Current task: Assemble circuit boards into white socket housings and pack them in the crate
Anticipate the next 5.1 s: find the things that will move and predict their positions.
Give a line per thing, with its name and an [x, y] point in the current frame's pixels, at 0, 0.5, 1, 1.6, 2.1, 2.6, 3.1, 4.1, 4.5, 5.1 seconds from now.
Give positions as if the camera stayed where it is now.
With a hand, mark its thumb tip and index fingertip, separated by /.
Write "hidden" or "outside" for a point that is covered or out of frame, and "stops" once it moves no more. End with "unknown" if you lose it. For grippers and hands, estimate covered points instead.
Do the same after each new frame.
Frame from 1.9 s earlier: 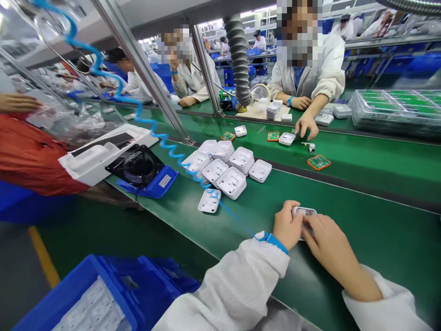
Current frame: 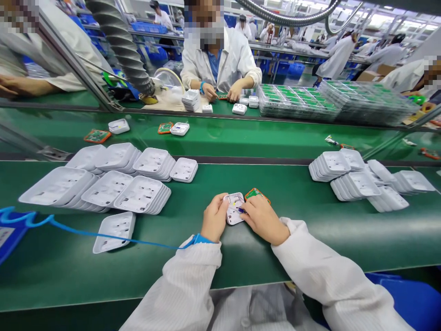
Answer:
white socket housing: [234, 208] [239, 212] [232, 182] [199, 122] stops
green circuit board in orange frame: [257, 196] [257, 196] [257, 197] [195, 135] stops
white socket housing: [114, 232] [114, 232] [114, 232] [149, 241] [210, 190] [209, 189] [209, 188] [206, 191] stops
green circuit board in orange frame: [349, 149] [349, 149] [349, 149] [349, 149] [349, 149] [296, 135] [245, 144] [259, 247] [273, 232] [266, 241]
left hand: [229, 200]/[229, 196] [233, 203]/[237, 196] [208, 212]/[205, 201] [163, 239]/[144, 226] [216, 195]/[209, 183] [212, 194]/[208, 183] [212, 194]/[208, 184] [245, 263]/[247, 233] [243, 229]/[242, 220] [246, 212]/[244, 214]
right hand: [240, 213]/[242, 211] [241, 215]/[240, 202] [236, 183]/[237, 174] [238, 205]/[234, 196] [272, 151]/[273, 147] [286, 140]/[288, 139] [241, 181]/[237, 178] [259, 205]/[261, 204] [264, 197]/[262, 199] [262, 210]/[261, 212]

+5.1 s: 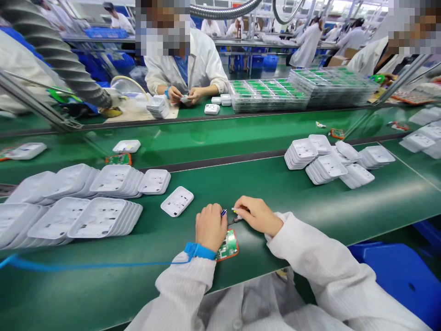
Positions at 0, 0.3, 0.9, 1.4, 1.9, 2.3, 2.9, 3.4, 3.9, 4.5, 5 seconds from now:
white socket housing: [177, 201] [177, 201] [177, 201] [177, 201] [177, 201] [184, 204] [215, 215] [216, 218] [216, 221] [210, 216] [209, 214]
green circuit board in orange frame: [227, 245] [227, 248] [228, 245] [228, 245] [221, 248] [215, 248] [231, 233] [229, 212] stops
green circuit board in orange frame: [337, 133] [337, 133] [337, 133] [337, 133] [337, 133] [337, 133] [337, 133] [337, 133] [337, 133] [337, 133] [283, 152]
left hand: [224, 215]/[222, 216] [226, 220]/[224, 217] [227, 220]/[225, 214] [227, 223]/[225, 222] [219, 216]/[218, 216] [176, 196]/[177, 197] [212, 216]/[210, 201] [212, 215]/[211, 204] [211, 216]/[210, 205] [209, 205]/[208, 202] [205, 204]/[208, 201]
right hand: [237, 210]/[236, 212] [234, 214]/[233, 217] [233, 214]/[232, 218] [233, 216]/[232, 220] [226, 212]/[224, 210] [219, 216]/[227, 210] [224, 207]/[218, 208] [223, 209]/[218, 210] [225, 210]/[221, 212] [228, 181]/[227, 177] unknown

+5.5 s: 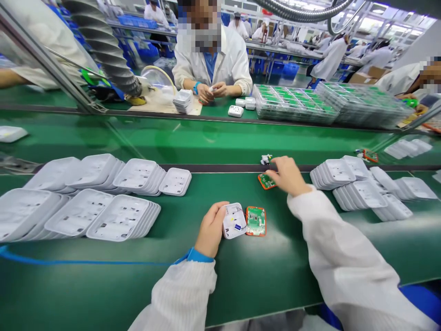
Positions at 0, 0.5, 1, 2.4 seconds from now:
white socket housing: [234, 221] [233, 228] [232, 229] [237, 236]
left hand: [227, 207]/[228, 206] [226, 213]/[227, 206] [226, 213]/[228, 206] [228, 218]/[233, 206]
right hand: [264, 174]/[267, 169] [233, 221]/[232, 222] [234, 219]/[233, 223] [236, 226]/[243, 215]

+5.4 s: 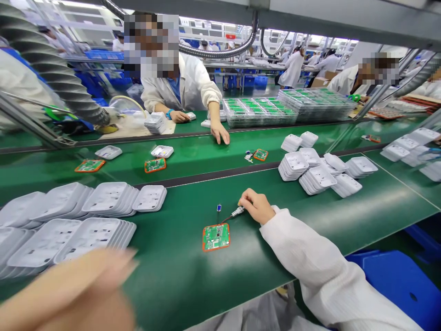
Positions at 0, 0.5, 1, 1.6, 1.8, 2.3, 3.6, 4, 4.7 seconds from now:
green circuit board in orange frame: [216, 237] [221, 236] [220, 243] [217, 248] [204, 250] [214, 246] [232, 236] stops
white socket housing: [150, 197] [150, 197] [150, 197] [150, 197] [150, 197] [188, 204] [209, 231] [205, 228] [202, 238]
stack of white socket housings: [291, 143] [291, 143] [291, 143] [291, 143] [291, 143] [291, 143] [291, 143] [213, 146] [132, 211]
right hand: [241, 200]/[242, 203] [233, 207]/[231, 211] [227, 216]/[227, 220] [220, 219]/[222, 223] [221, 206]/[221, 202] [221, 218]/[223, 215] [228, 171]/[231, 155] [226, 159]/[229, 141] [171, 203]/[172, 192]

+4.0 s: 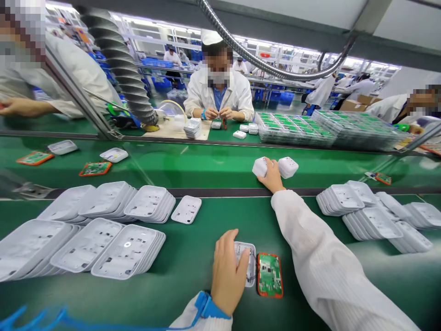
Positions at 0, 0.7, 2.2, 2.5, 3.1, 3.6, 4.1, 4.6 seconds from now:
white socket housing: [244, 263] [240, 275] [240, 275] [240, 275] [240, 275] [240, 275] [246, 259] [247, 253]
stack of white socket housings: [261, 167] [206, 239] [183, 203] stops
stack of white socket housings: [287, 167] [287, 167] [250, 171] [233, 251] [171, 243] [175, 239] stops
left hand: [242, 250]/[238, 233] [211, 229]/[198, 218] [214, 240]/[200, 221] [228, 265]/[213, 226] [172, 269]/[174, 264] [213, 272]/[209, 263] [239, 245]/[236, 241] [247, 246]/[240, 238]
right hand: [260, 177]/[266, 159] [213, 225]/[212, 210] [246, 175]/[253, 163] [238, 249]/[227, 233] [171, 245]/[175, 248] [240, 226]/[237, 226] [249, 249]/[248, 241] [246, 250]/[247, 253]

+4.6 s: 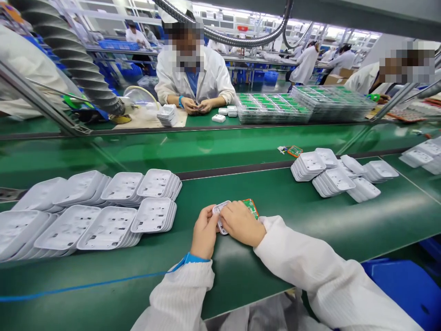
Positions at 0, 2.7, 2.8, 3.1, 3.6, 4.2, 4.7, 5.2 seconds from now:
green circuit board in orange frame: [250, 209] [250, 209] [250, 209] [250, 209] [251, 190] [252, 165] [228, 143] [228, 143]
white socket housing: [223, 217] [237, 222] [235, 223] [229, 221] [229, 220] [247, 146] [237, 135] [237, 135]
green circuit board in orange frame: [294, 151] [294, 151] [294, 151] [294, 151] [294, 151] [294, 151] [202, 152] [217, 213]
left hand: [221, 211]/[218, 207] [227, 216]/[221, 207] [227, 216]/[221, 207] [222, 215]/[220, 206] [224, 214]/[223, 205] [218, 208]/[213, 199] [220, 212]/[222, 203] [212, 210]/[213, 205]
right hand: [223, 216]/[225, 218] [239, 222]/[239, 220] [238, 222]/[239, 219] [232, 223]/[235, 218] [232, 220]/[229, 208] [246, 153]/[249, 148] [208, 151]/[210, 149] [227, 197]/[231, 199]

